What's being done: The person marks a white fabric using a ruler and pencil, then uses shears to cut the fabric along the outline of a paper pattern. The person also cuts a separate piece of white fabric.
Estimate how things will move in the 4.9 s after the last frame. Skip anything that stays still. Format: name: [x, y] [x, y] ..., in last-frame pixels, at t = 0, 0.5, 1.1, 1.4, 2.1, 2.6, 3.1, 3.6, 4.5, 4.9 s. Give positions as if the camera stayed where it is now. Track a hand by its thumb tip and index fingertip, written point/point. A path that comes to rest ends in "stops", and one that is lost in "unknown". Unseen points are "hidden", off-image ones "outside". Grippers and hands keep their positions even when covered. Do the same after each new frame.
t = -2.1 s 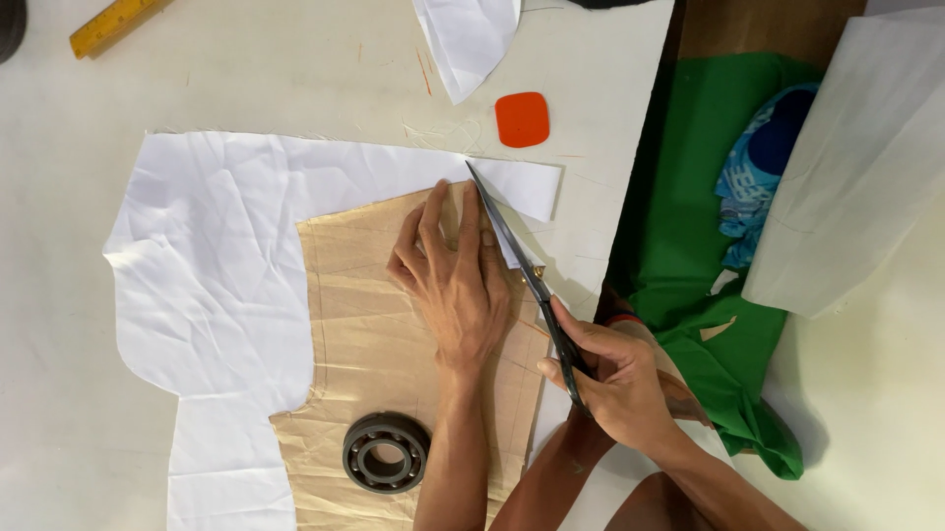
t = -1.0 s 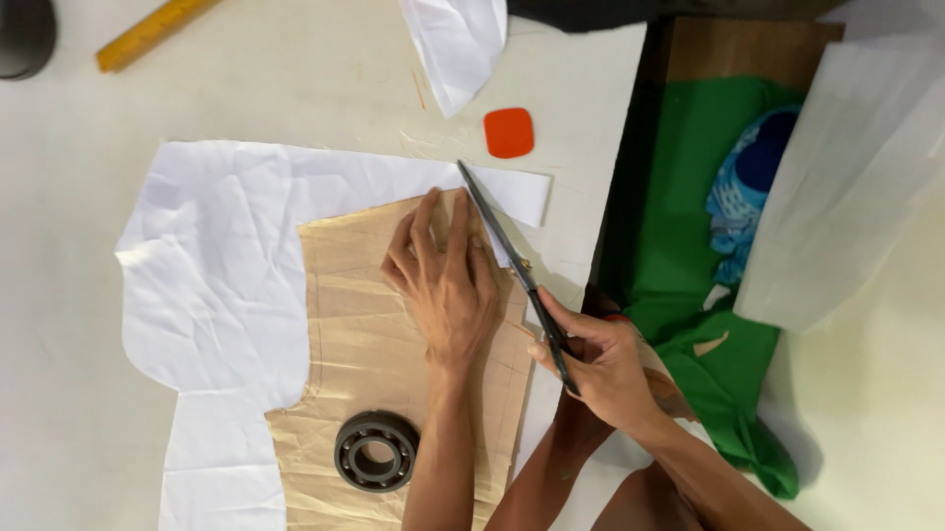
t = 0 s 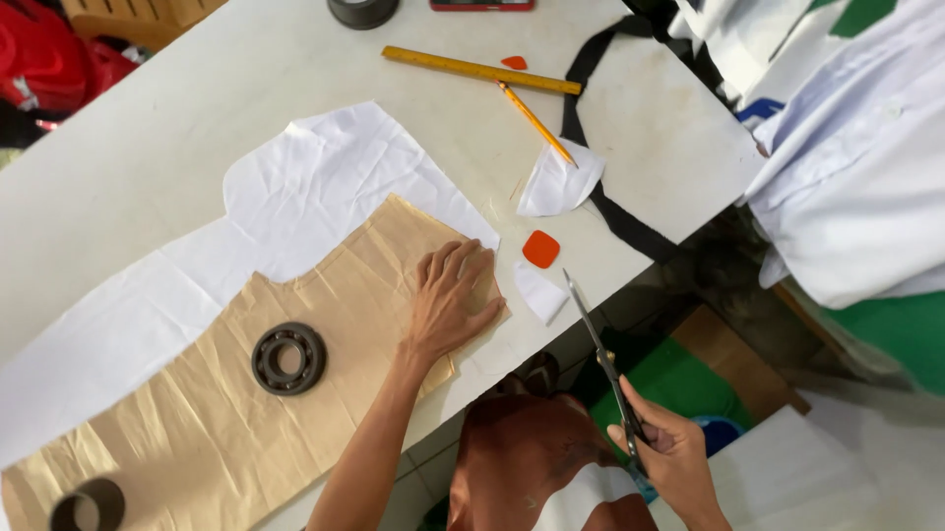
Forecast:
black tailor's shears: [607, 363] [606, 356] [616, 302] [668, 218] [589, 276] [583, 286] [578, 293] [578, 292] [571, 287] [553, 277]
small white fabric strip: [540, 292] [540, 292] [528, 252] [548, 213] [549, 247] stops
left hand: [500, 299]/[491, 255] [486, 289]/[481, 258] [478, 287]/[473, 267] [457, 254]/[455, 231] [481, 255]/[412, 212] stops
right hand: [610, 432]/[623, 376] [620, 415]/[625, 365] [644, 360]/[639, 308] [734, 285]/[695, 231] [642, 308]/[611, 277] [631, 326]/[606, 286] [617, 339]/[599, 297] [621, 341]/[599, 294] [613, 335]/[594, 289] [591, 320]/[575, 282]

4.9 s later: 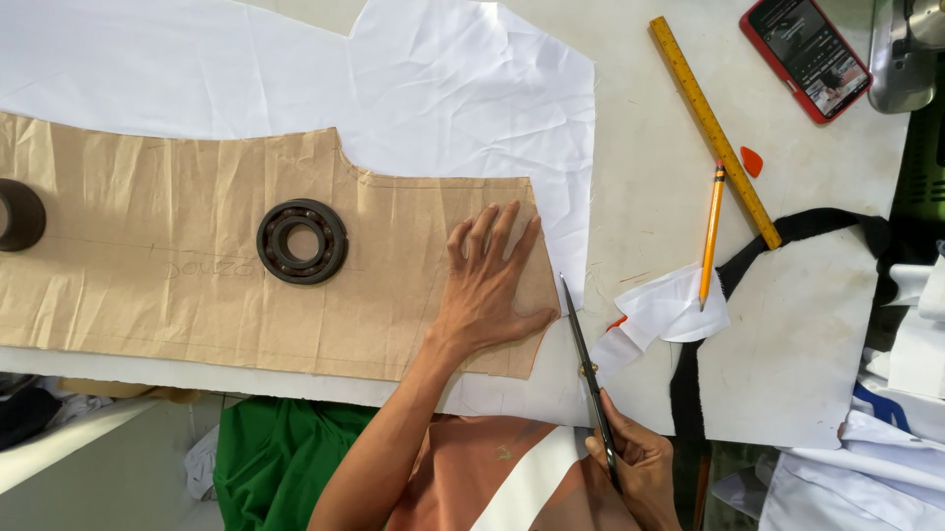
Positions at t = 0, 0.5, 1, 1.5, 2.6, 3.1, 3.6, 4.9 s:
black tailor's shears: [589, 370] [590, 370] [587, 361] [584, 350] [581, 333] [577, 323] [574, 312] [571, 287]
right hand: [589, 439]/[602, 390] [589, 442]/[605, 390] [584, 434]/[599, 383] [582, 423]/[597, 369] [582, 411]/[595, 356] [574, 395]/[590, 345] [577, 384]/[588, 334] [574, 357]/[584, 310]

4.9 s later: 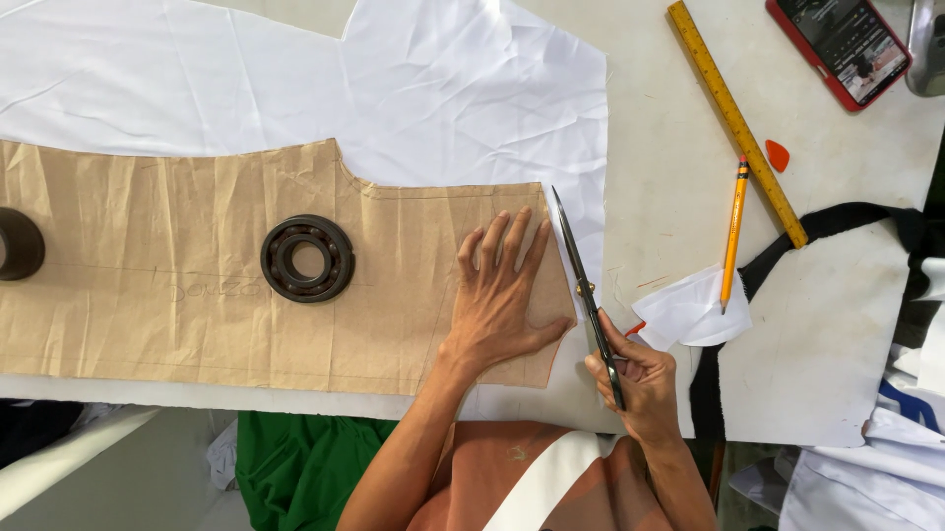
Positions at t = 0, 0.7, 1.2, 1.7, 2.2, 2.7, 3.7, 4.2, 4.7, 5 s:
black tailor's shears: [585, 289] [584, 279] [584, 277] [587, 274] [601, 277] [641, 250] [662, 188] [669, 187] [654, 186] [648, 186]
left hand: [572, 321]/[549, 226] [571, 320]/[547, 226] [565, 327]/[546, 226] [564, 329]/[546, 226] [570, 322]/[547, 228] [569, 321]/[546, 222] [560, 253]/[545, 208] stops
right hand: [590, 362]/[599, 312] [590, 351]/[599, 299] [586, 350]/[598, 302] [595, 346]/[605, 300] [626, 344]/[622, 298] [707, 300]/[674, 259] [744, 210]/[693, 183] [757, 213]/[704, 180] [741, 213]/[686, 179] [732, 212]/[679, 181]

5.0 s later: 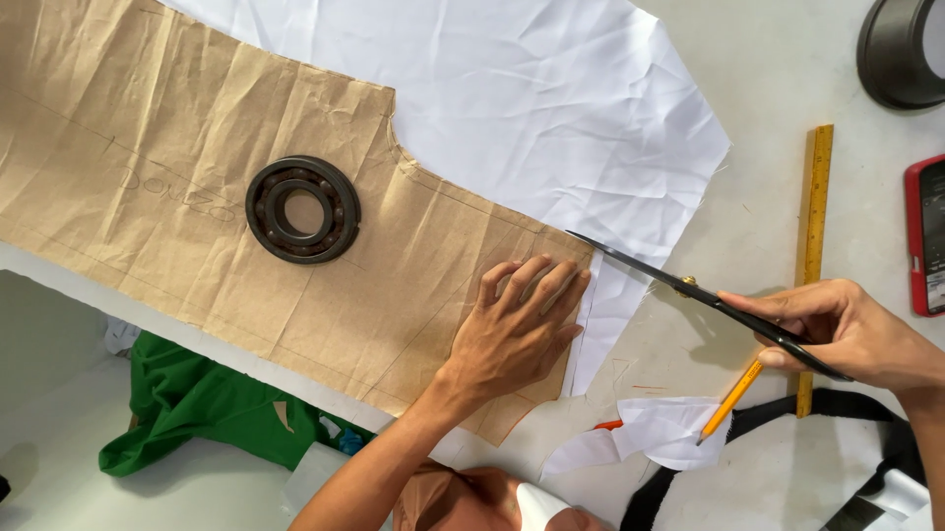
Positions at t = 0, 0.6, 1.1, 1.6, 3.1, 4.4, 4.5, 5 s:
black tailor's shears: [688, 288] [680, 284] [675, 280] [673, 279] [651, 273] [630, 268] [626, 263] [619, 261]
left hand: [577, 324]/[585, 274] [576, 322]/[584, 274] [576, 321]/[584, 276] [536, 273]/[523, 232] [527, 276]/[511, 234] [524, 278]/[501, 245] stops
right hand: [759, 358]/[721, 299] [750, 358]/[715, 295] [746, 355]/[711, 291] [745, 354]/[707, 291] [718, 350]/[683, 282] [695, 343]/[665, 275] [692, 339]/[661, 272] [683, 340]/[653, 268]

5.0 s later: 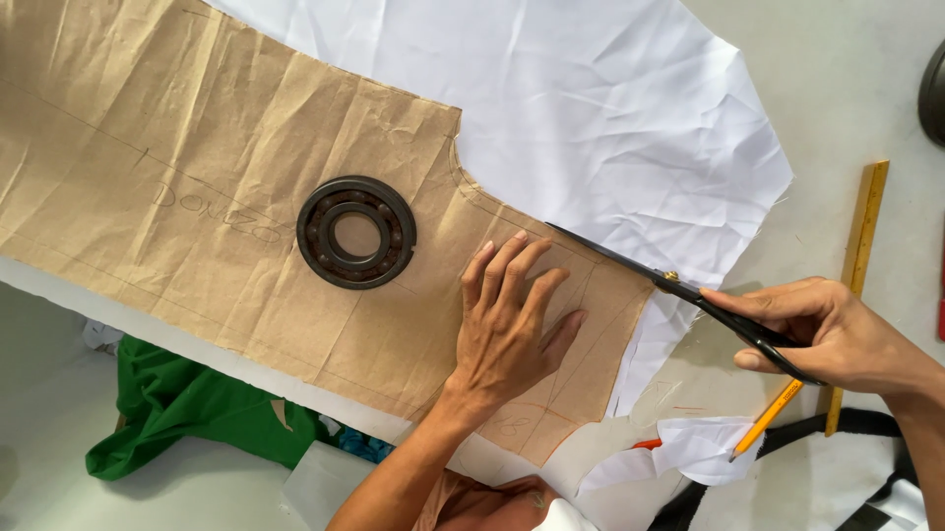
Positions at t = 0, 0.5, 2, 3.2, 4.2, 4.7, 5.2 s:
black tailor's shears: [669, 283] [661, 279] [627, 266] [612, 264] [599, 265] [589, 265] [582, 265]
left hand: [581, 303]/[562, 276] [578, 305]/[555, 287] [575, 308]/[555, 282] [471, 208]/[460, 199] stops
right hand: [737, 365]/[704, 292] [727, 363]/[694, 290] [684, 348]/[657, 275] [670, 345]/[646, 278] [642, 356]/[624, 278] [626, 358]/[613, 279] [611, 361]/[604, 281]

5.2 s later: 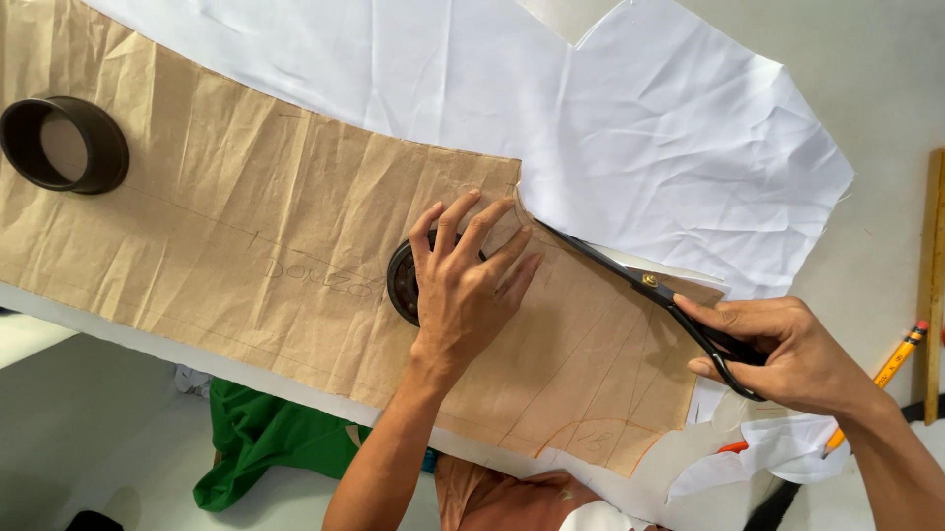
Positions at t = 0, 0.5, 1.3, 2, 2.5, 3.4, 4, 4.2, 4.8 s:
black tailor's shears: [648, 282] [633, 284] [617, 293] [593, 305] [576, 312] [553, 308] [541, 310] [539, 303] [534, 302]
left hand: [536, 246]/[530, 237] [532, 244]/[527, 237] [523, 245]/[531, 235] [511, 228]/[512, 202] [519, 244]/[508, 209] [514, 226]/[512, 202] stops
right hand: [689, 372]/[673, 296] [666, 374]/[654, 305] [635, 379]/[635, 314] [593, 389]/[606, 329] [561, 398]/[584, 339] [521, 391]/[558, 335] [501, 391]/[546, 336] [499, 384]/[542, 330] [495, 382]/[538, 329]

